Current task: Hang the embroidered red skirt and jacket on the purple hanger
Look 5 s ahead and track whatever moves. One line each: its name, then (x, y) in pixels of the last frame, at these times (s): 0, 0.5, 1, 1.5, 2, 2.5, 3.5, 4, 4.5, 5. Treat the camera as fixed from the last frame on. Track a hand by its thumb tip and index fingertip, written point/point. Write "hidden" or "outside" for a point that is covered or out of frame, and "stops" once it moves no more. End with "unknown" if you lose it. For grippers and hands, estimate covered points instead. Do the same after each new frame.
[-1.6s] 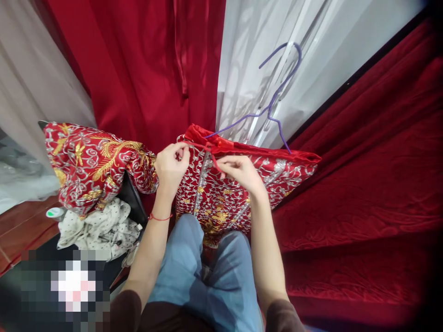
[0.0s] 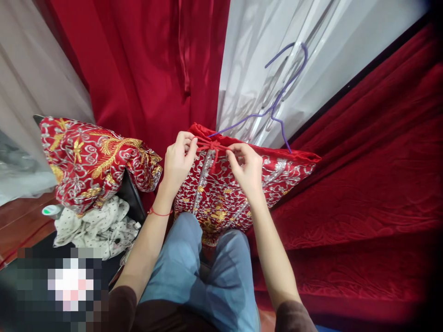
left hand: (199, 139)/(196, 141) (183, 138)/(182, 138) (212, 148)/(217, 139) (212, 143)/(217, 139) (203, 147)/(199, 137) (206, 152)/(198, 159) (196, 129)/(199, 129) (205, 128)/(202, 128) (205, 119)/(200, 122) (201, 126)/(192, 129)
right hand: (230, 150)/(227, 151) (243, 146)/(239, 144) (217, 156)/(220, 158) (226, 164)/(226, 166) (214, 154)/(213, 154) (229, 157)/(226, 160) (309, 159)/(307, 152) (311, 156)/(306, 157) (315, 143)/(307, 156) (318, 152)/(321, 163)

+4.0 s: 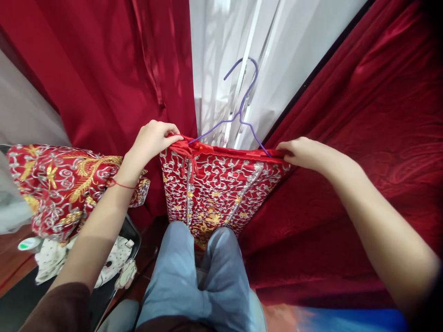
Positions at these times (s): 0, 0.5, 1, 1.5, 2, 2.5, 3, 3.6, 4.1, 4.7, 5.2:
embroidered red skirt: (217, 189) (218, 188) (216, 186) (219, 184) (224, 184) (224, 184) (224, 184) (224, 184) (224, 184) (234, 188) (216, 191)
embroidered red and gold jacket: (66, 186) (66, 186) (66, 186) (66, 186) (66, 186) (33, 189) outside (118, 183) (134, 188) (134, 175) (144, 166)
left hand: (182, 138)/(178, 138) (180, 130)/(176, 132) (177, 136)/(169, 140) (177, 120)/(171, 123) (160, 169)/(159, 162) unknown
right hand: (281, 151)/(277, 152) (281, 140)/(278, 152) (282, 148)/(289, 157) (280, 142)/(289, 145) (249, 182)/(254, 171) (78, 199)/(51, 190) (63, 169)/(70, 166) (153, 186)/(152, 180) (155, 172)/(152, 167) (165, 128)/(170, 124) (168, 153)/(170, 146)

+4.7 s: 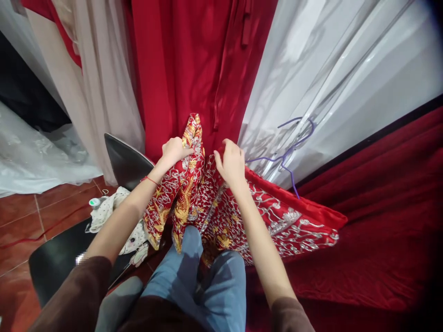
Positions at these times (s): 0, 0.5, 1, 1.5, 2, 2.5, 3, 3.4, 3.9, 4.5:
embroidered red skirt: (260, 219) (241, 216) stops
embroidered red and gold jacket: (180, 180) (187, 174) (219, 154) (225, 147) (231, 134) (193, 165) (193, 171) (196, 164) (214, 201) (221, 198)
left hand: (195, 151)/(185, 148) (204, 134)/(193, 134) (227, 151)/(212, 154) (228, 146)/(212, 150) (224, 142)/(212, 146) (182, 143)/(182, 134) (186, 160)/(183, 147) (181, 159)/(177, 166) (240, 185)/(226, 192) (230, 176)/(221, 161)
right hand: (214, 151)/(219, 147) (210, 171)/(213, 165) (279, 145)/(269, 154) (280, 172)/(290, 175) (231, 138)/(239, 130) (243, 140)/(238, 131) (243, 154)/(237, 147) (255, 146)/(251, 145) (250, 156)/(248, 156) (249, 157)/(245, 158)

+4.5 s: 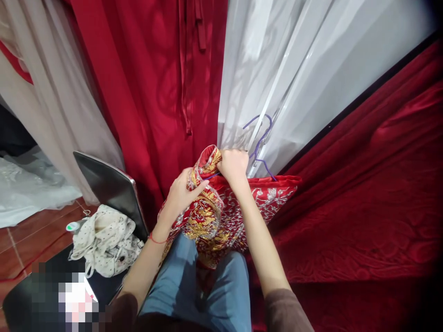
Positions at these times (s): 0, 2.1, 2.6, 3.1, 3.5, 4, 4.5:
embroidered red and gold jacket: (199, 203) (196, 196) (190, 192) (189, 195) (186, 196) (181, 199) (179, 201)
left hand: (206, 180)/(195, 166) (246, 176)/(244, 159) (250, 172)/(239, 162) (240, 173)/(237, 165) (245, 169)/(237, 166) (240, 167)/(235, 165) (238, 168)/(233, 165)
right hand: (224, 158)/(221, 159) (249, 163)/(234, 175) (247, 165)/(234, 172) (244, 173)/(248, 180) (239, 171)/(251, 186) (257, 198)/(263, 199) (246, 192)/(250, 198)

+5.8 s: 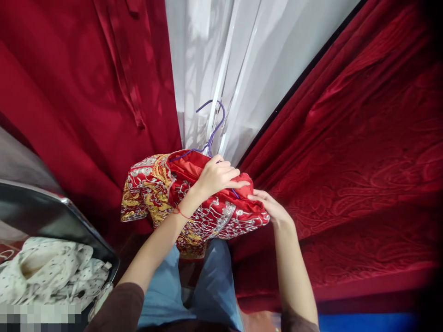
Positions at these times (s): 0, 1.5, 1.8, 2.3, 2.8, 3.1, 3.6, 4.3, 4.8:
embroidered red skirt: (215, 212) (206, 217) (193, 207) (185, 196) (185, 196) (185, 196) (185, 196) (185, 196) (193, 216)
embroidered red and gold jacket: (161, 189) (160, 186) (157, 198) (158, 192) (164, 193) (163, 190) (159, 191) (170, 194) (166, 188)
left hand: (247, 180)/(231, 178) (246, 173)/(238, 169) (215, 179)/(223, 156) (181, 169)/(181, 159) (175, 154)/(172, 157) (174, 153)/(168, 159) (179, 158)/(174, 163) (180, 158)/(175, 161) (217, 203)/(225, 201)
right hand: (246, 197)/(241, 196) (241, 222)/(239, 227) (239, 201)/(239, 209) (233, 201)/(234, 204) (236, 218)/(237, 226) (242, 208)/(245, 218) (250, 203)/(251, 221) (218, 206)/(218, 214) (280, 197)/(278, 211)

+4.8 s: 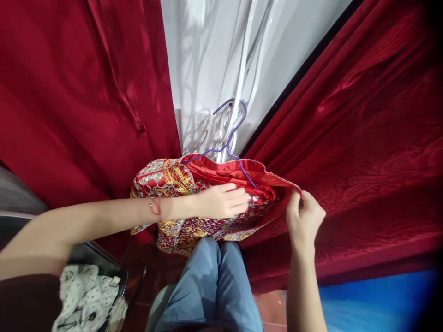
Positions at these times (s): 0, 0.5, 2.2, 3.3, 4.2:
embroidered red skirt: (218, 221) (229, 222) (192, 251) stops
embroidered red and gold jacket: (176, 194) (175, 197) (197, 209) (195, 209) (200, 204)
left hand: (237, 205)/(245, 202) (270, 186)/(259, 188) (247, 166)/(237, 157) (235, 158)/(237, 157) (220, 187)/(213, 188)
right hand: (297, 191)/(295, 205) (311, 189)/(307, 199) unknown

